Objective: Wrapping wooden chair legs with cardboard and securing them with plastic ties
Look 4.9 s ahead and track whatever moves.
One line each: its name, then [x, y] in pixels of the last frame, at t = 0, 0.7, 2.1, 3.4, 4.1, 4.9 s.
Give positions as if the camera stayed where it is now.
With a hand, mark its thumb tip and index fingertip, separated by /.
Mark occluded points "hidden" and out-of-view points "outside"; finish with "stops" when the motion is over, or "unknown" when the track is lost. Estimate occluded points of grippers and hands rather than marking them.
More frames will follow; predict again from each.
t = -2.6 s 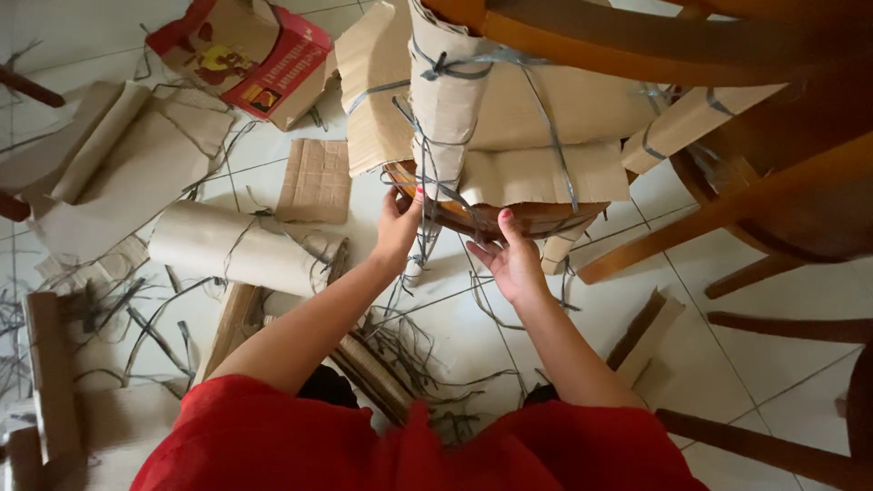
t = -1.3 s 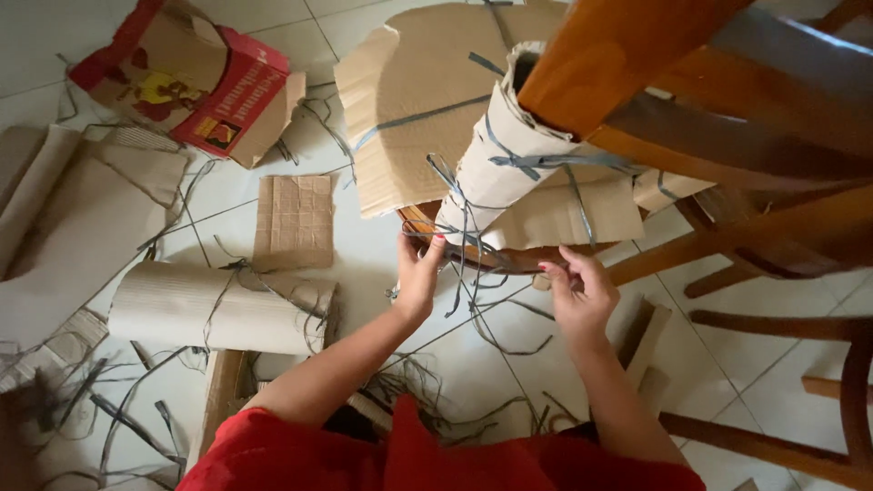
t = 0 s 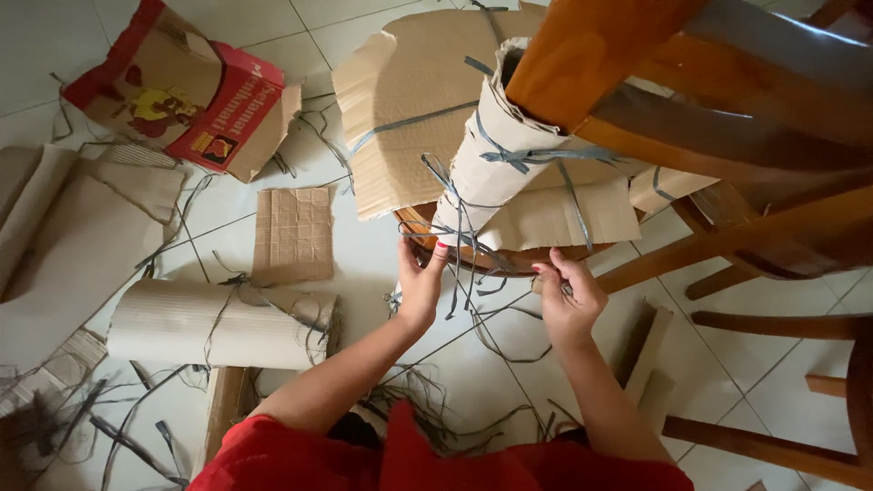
wooden chair wrapped in cardboard: [525, 143] [526, 144] [529, 135] [554, 88] stops
gray plastic tie: [461, 237] [463, 235] [465, 227] [456, 183] stops
left hand: [448, 240]/[419, 225] [446, 236]/[424, 227] [444, 238]/[417, 225] [549, 361]/[561, 290] [548, 355]/[575, 304] [507, 291]/[480, 244]
right hand: [535, 260]/[548, 253] [532, 259]/[547, 251] [536, 256]/[548, 251] [554, 321]/[562, 324] [616, 283]/[678, 253] [571, 305]/[587, 279]

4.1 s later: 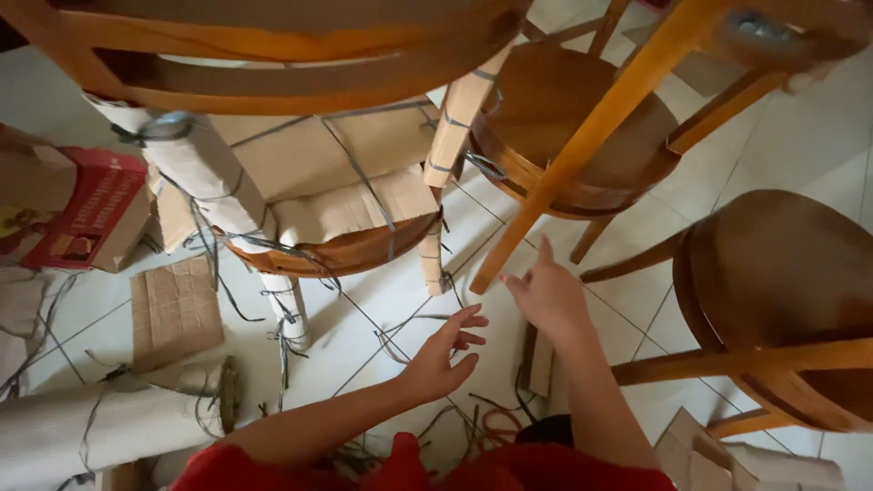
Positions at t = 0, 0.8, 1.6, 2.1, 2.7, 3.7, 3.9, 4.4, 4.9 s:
wooden chair wrapped in cardboard: [321, 143] [321, 143] [321, 143] [321, 143] [321, 143] [321, 143] [321, 143] [316, 121] [288, 121]
bare wooden chair with round seat: [573, 123] [573, 123] [573, 123] [573, 123] [573, 123] [573, 123] [576, 144] [572, 139] [553, 157]
left hand: [470, 362]/[478, 309] [427, 316]/[394, 282] [413, 286]/[362, 255] [401, 279]/[369, 251] [453, 330]/[454, 297] [500, 377]/[516, 358] [469, 348]/[474, 319] [399, 278]/[332, 244] [393, 271]/[330, 241]
right hand: [507, 279]/[550, 239] [476, 311]/[488, 284] [458, 327]/[466, 308] [454, 331]/[460, 310] [481, 334]/[482, 316] [602, 261]/[567, 270] [580, 251]/[561, 250] [592, 242]/[569, 243] [558, 258]/[525, 268]

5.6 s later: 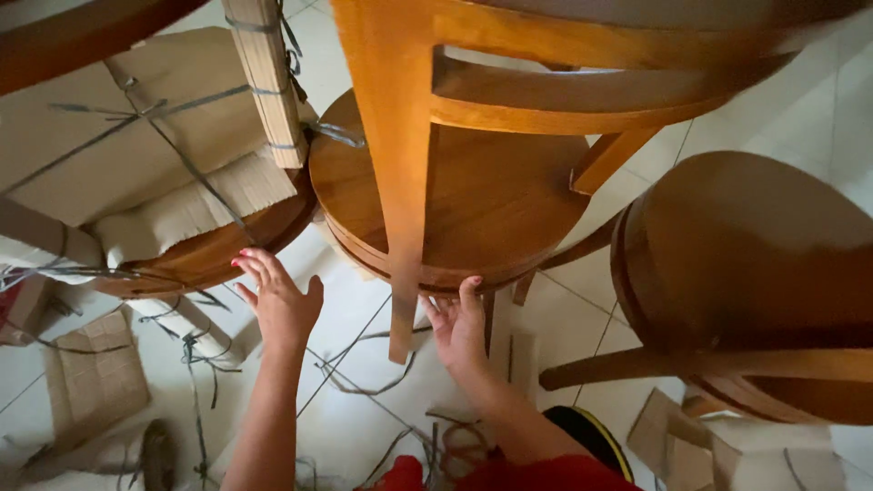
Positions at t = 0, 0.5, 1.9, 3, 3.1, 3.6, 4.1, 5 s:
wooden chair wrapped in cardboard: [157, 136] [172, 158] stops
bare wooden chair with round seat: [450, 177] [507, 169] [386, 195] [470, 214] [475, 205] [517, 223] [501, 200] [426, 234]
left hand: [314, 280]/[248, 244] [377, 288]/[338, 263] [370, 278]/[385, 282] [400, 295]/[417, 291] [397, 302]/[421, 295] [404, 313]/[439, 296] [400, 314]/[431, 310] [291, 278]/[251, 280]
right hand: [478, 268]/[459, 265] [490, 272]/[470, 269] [482, 307]/[464, 293] [531, 337]/[494, 326] [535, 331]/[497, 330] [541, 319]/[501, 311] [471, 335]/[470, 343] [469, 362]/[538, 363]

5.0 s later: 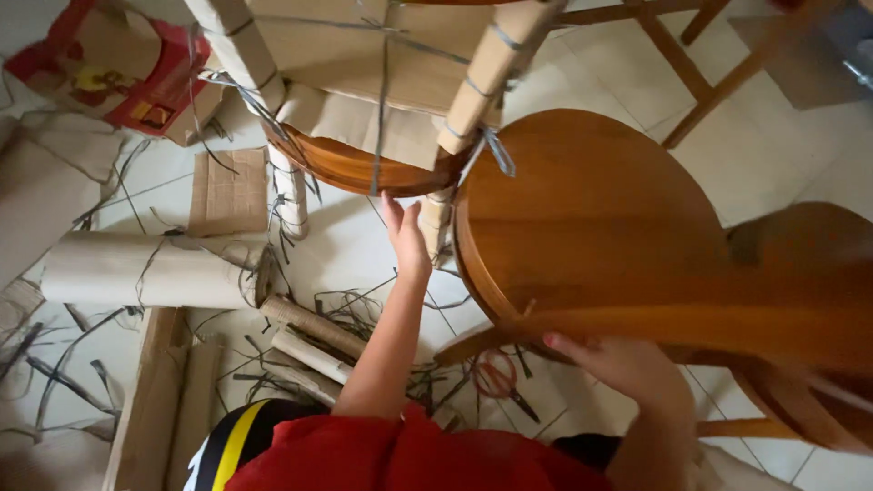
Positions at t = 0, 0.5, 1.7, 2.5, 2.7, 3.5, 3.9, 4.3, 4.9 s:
wooden chair wrapped in cardboard: [375, 75] [375, 77] [401, 104] stops
bare wooden chair with round seat: [593, 239] [600, 241] [596, 220] [603, 238] [608, 244] [610, 251] [636, 228] stops
left hand: [420, 205]/[386, 191] [435, 186]/[387, 180] [578, 339]/[554, 263] [592, 322]/[566, 288] [598, 330]/[570, 294] [608, 345]/[574, 290] [562, 415]/[558, 325] outside/[461, 451] outside
right hand: [549, 337]/[588, 364] [568, 369]/[588, 358] [563, 316]/[583, 275] [583, 354]/[538, 355] [589, 349]/[541, 351] [560, 366]/[546, 372] [537, 443]/[529, 411] [524, 448]/[516, 418] [433, 427]/[442, 424]

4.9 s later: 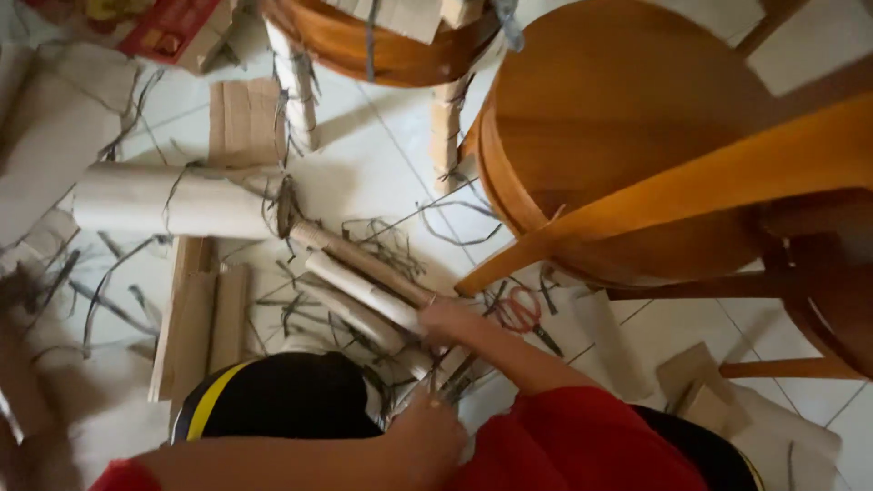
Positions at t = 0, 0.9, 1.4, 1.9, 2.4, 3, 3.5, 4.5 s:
bare wooden chair with round seat: [628, 143] [628, 143] [628, 143] [628, 143] [628, 143] [628, 143] [658, 129] [621, 151]
curled white cardboard piece: [362, 289] [379, 263] [396, 272] [518, 327] [548, 299] [518, 245] [544, 255] [488, 289]
left hand: [447, 455]/[438, 442] [458, 430]/[450, 426] [464, 311]/[465, 311] [519, 311]/[516, 288] [522, 260]/[521, 251] [495, 219]/[499, 210] [529, 224]/[526, 208] [487, 242]/[486, 231]
right hand: [433, 333]/[442, 332] [438, 313]/[438, 285] [452, 288]/[453, 265] [550, 313]/[542, 275] [599, 282]/[593, 276] [627, 204]/[689, 180] [596, 174]/[651, 137] [512, 252]/[524, 219]

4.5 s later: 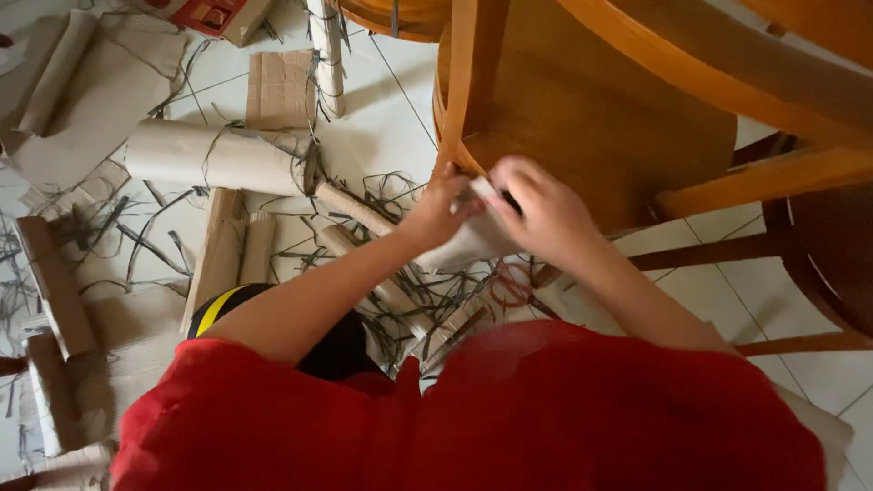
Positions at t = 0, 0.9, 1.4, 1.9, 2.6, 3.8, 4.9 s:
bare wooden chair with round seat: [587, 102] [596, 107] [545, 106] [516, 91] [497, 98] [489, 87] [489, 87]
curled white cardboard piece: [471, 235] [526, 239] [484, 227] [417, 193] [387, 231] [449, 271] [435, 243]
left hand: [477, 203]/[478, 194] [529, 227]/[521, 206] [487, 204]/[474, 190] [423, 163]/[408, 153] [391, 215]/[394, 210] [409, 250]/[414, 251] [430, 228]/[409, 201]
right hand: [491, 197]/[502, 167] [627, 213]/[665, 171] [579, 214]/[620, 175] [493, 196]/[539, 173] [435, 158]/[471, 122] [477, 248]/[487, 257] [463, 220]/[480, 200]

